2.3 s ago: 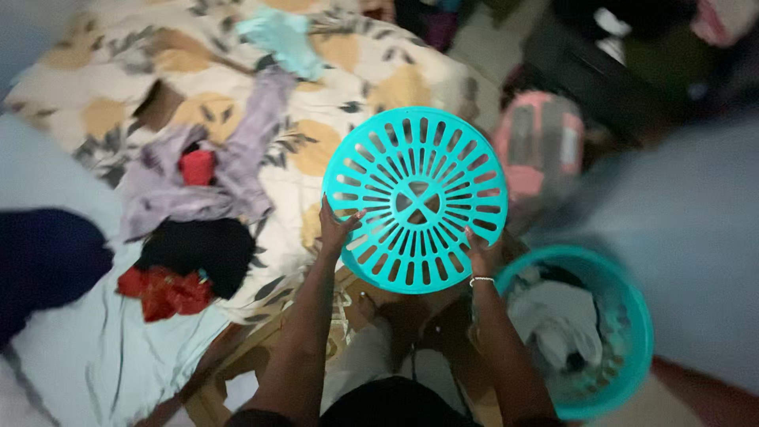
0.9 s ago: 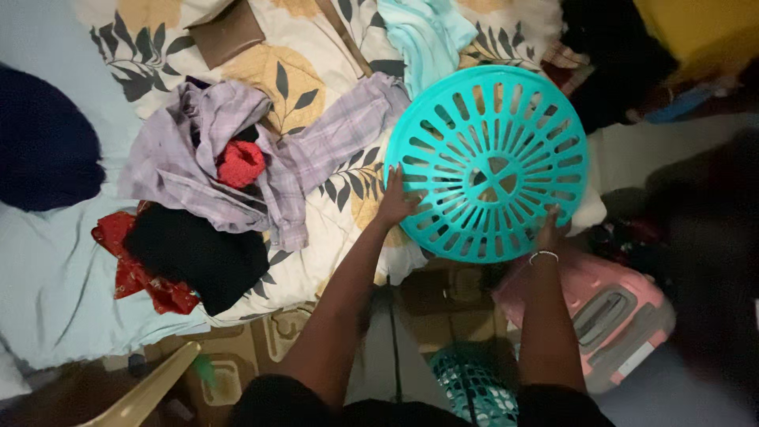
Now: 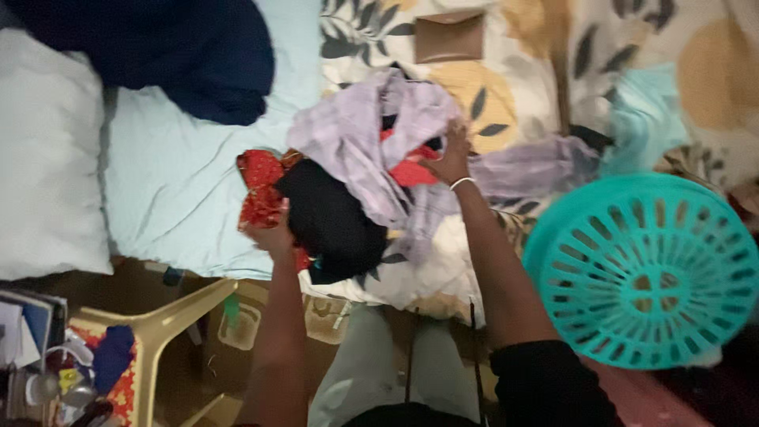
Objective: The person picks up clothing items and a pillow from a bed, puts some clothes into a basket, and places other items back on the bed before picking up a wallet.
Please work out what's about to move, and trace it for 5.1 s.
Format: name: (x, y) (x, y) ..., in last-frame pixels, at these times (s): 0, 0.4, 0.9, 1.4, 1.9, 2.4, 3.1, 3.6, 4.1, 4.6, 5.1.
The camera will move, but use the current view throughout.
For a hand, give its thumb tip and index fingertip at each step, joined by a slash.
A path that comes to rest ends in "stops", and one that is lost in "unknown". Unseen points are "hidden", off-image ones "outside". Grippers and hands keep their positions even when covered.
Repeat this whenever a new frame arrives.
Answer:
bundle of lilac, black and red clothes: (362, 184) (358, 191) (350, 193) (369, 170) (595, 413) outside outside outside outside outside outside
left hand: (286, 202)/(239, 220) (301, 209)/(306, 210) (334, 206)/(342, 197) (324, 203)/(343, 186) (435, 384)/(481, 323) outside outside outside outside outside outside
right hand: (410, 161)/(452, 114) (401, 170)/(424, 139) (376, 208)/(378, 209) (409, 214)/(408, 207) outside outside outside outside outside outside outside

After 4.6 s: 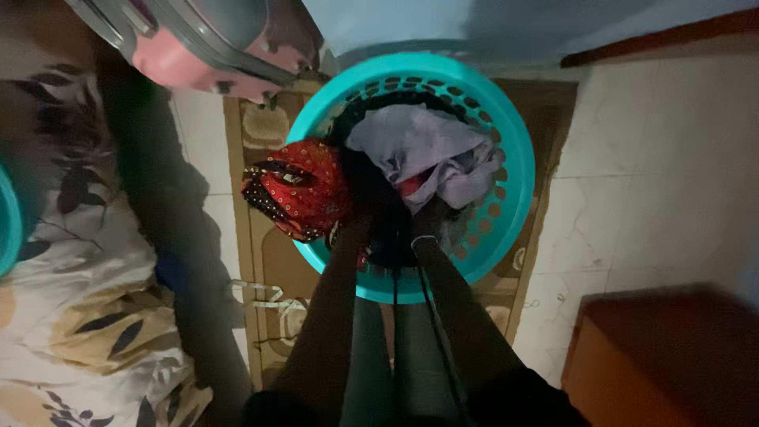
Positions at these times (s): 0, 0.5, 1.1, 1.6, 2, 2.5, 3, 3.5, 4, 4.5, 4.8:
bundle of lilac, black and red clothes: (382, 180) (376, 197) (250, 262) stops
left hand: (377, 212)/(366, 190) (369, 224)/(359, 209) (147, 331)/(95, 312) outside outside outside outside outside outside outside outside
right hand: (409, 222)/(426, 207) (410, 219)/(434, 197) (119, 306)/(76, 262) outside outside outside outside outside outside unknown

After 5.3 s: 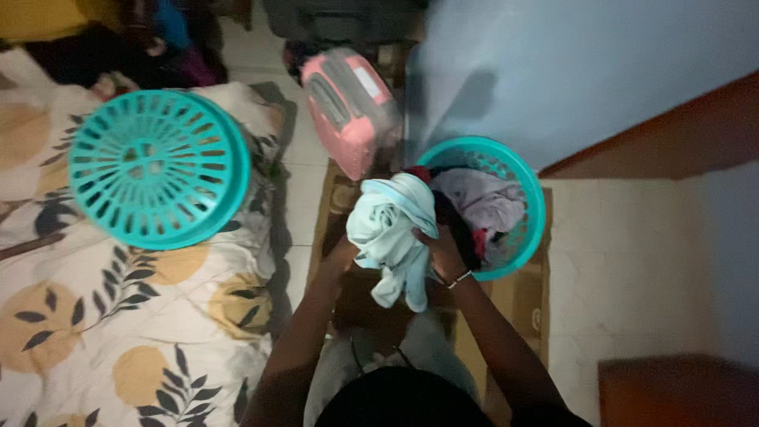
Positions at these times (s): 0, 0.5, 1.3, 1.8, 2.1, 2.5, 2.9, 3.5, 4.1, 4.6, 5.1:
bundle of lilac, black and red clothes: (472, 213) (472, 213) (455, 206) (451, 211) stops
light mint garment: (394, 231) (482, 209) (470, 212) (477, 213) stops
left hand: (370, 229)/(367, 214) (420, 213)/(398, 203) (442, 235)/(439, 225) (426, 233)/(425, 220) (340, 273)/(323, 249) (242, 420)/(198, 418) outside outside outside outside outside
right hand: (413, 231)/(408, 220) (469, 239)/(483, 214) (458, 234)/(460, 208) (454, 224)/(456, 201) (360, 235)/(351, 211) (247, 343)/(219, 324) outside outside outside outside outside

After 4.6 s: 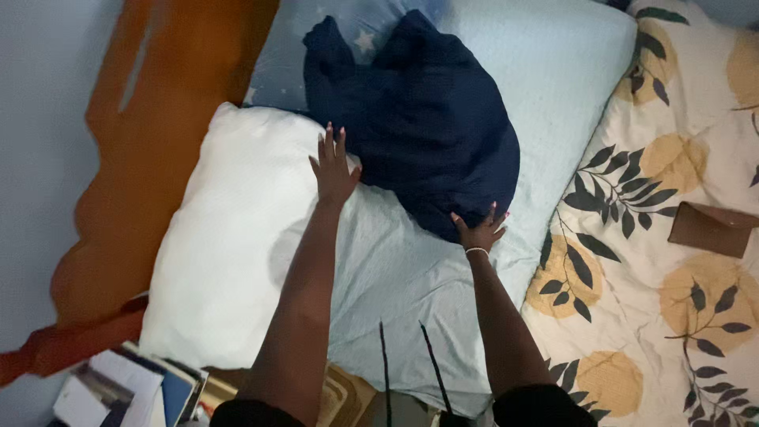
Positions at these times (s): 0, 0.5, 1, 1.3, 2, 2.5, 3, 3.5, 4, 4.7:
navy blue garment: (425, 128) (426, 136) (411, 268) (411, 253) (430, 263) (532, 316) outside outside outside outside
left hand: (362, 170)/(341, 131) (402, 215)/(387, 186) (371, 323)/(367, 306) (323, 253)/(301, 221) (418, 309)/(420, 293) (486, 347)/(473, 298) (590, 425)/(600, 408) outside outside outside
right hand: (450, 214)/(498, 202) (432, 204)/(442, 196) (458, 329)/(460, 335) (525, 299)/(514, 303) (451, 276)/(433, 282) (548, 324)/(524, 298) outside outside outside outside

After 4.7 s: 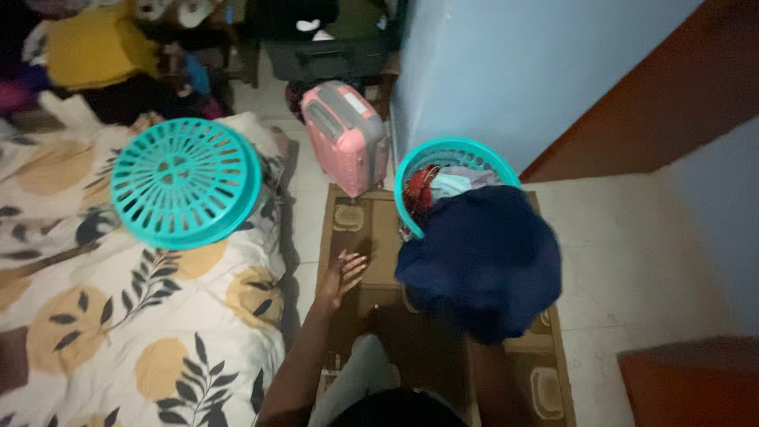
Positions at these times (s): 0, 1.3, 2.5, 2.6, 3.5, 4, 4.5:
navy blue garment: (484, 261) (468, 186) (453, 205) (451, 204) (451, 187) stops
left hand: (340, 254)/(353, 252) (456, 197)/(435, 191) (442, 230)/(431, 210) (446, 230)/(432, 210) (378, 262)/(353, 246) (296, 298)/(265, 296) (244, 274)/(213, 281)
right hand: (495, 249)/(487, 236) (489, 190)/(503, 189) (457, 233)/(453, 203) (458, 232)/(455, 205) (440, 208)/(452, 177) (355, 202)/(356, 171) (274, 171)/(282, 141)

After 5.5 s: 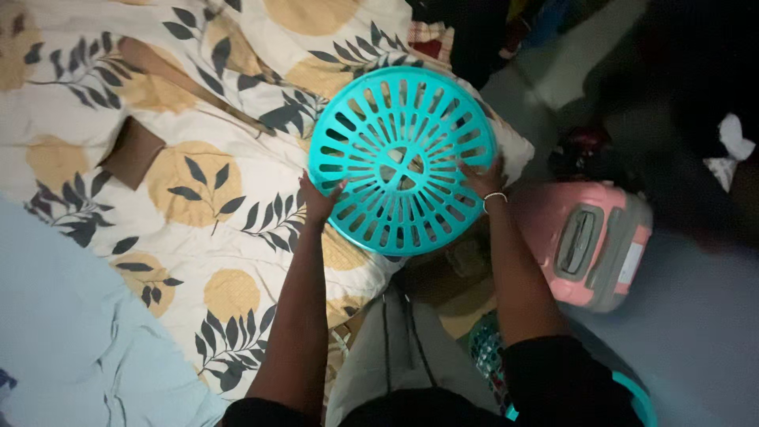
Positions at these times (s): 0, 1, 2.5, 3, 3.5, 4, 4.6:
teal slotted basket lid: (402, 161) (469, 221) outside outside outside outside hidden
left hand: (347, 185)/(308, 167) (387, 180)/(380, 175) (554, 409)/(560, 360) (522, 384)/(531, 349) (390, 291)/(375, 260) (244, 279)/(208, 264) (206, 255)/(167, 253)
right hand: (454, 163)/(500, 143) (514, 277)/(527, 273) outside outside (448, 311)/(465, 296) (307, 262)/(307, 238) (232, 206)/(220, 184)

